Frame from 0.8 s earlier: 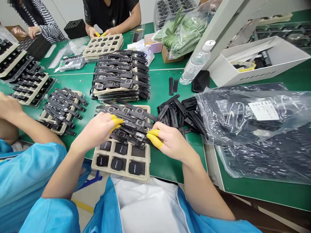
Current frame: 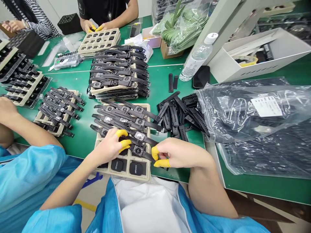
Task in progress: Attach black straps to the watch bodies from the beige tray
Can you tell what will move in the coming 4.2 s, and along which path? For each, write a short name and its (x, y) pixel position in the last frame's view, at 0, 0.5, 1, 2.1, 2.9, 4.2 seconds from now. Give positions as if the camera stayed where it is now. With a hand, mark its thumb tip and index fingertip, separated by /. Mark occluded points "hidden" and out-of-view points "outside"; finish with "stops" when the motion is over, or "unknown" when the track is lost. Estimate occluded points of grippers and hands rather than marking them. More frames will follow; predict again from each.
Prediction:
black watch body: (123, 151) (122, 150) (123, 149) (149, 118) (151, 119) (147, 117)
black watch strap: hidden hidden (188, 104) (159, 129) (161, 128) (161, 130)
left hand: (127, 144)/(130, 143) (114, 154)/(113, 157) (115, 151)/(116, 152) (147, 122)/(159, 114) (149, 126)/(154, 118) (151, 122)/(152, 117)
right hand: (155, 166)/(163, 164) (183, 105)/(186, 95) (182, 102)/(183, 98) (154, 122)/(151, 126) (157, 119)/(155, 127) (157, 120)/(152, 123)

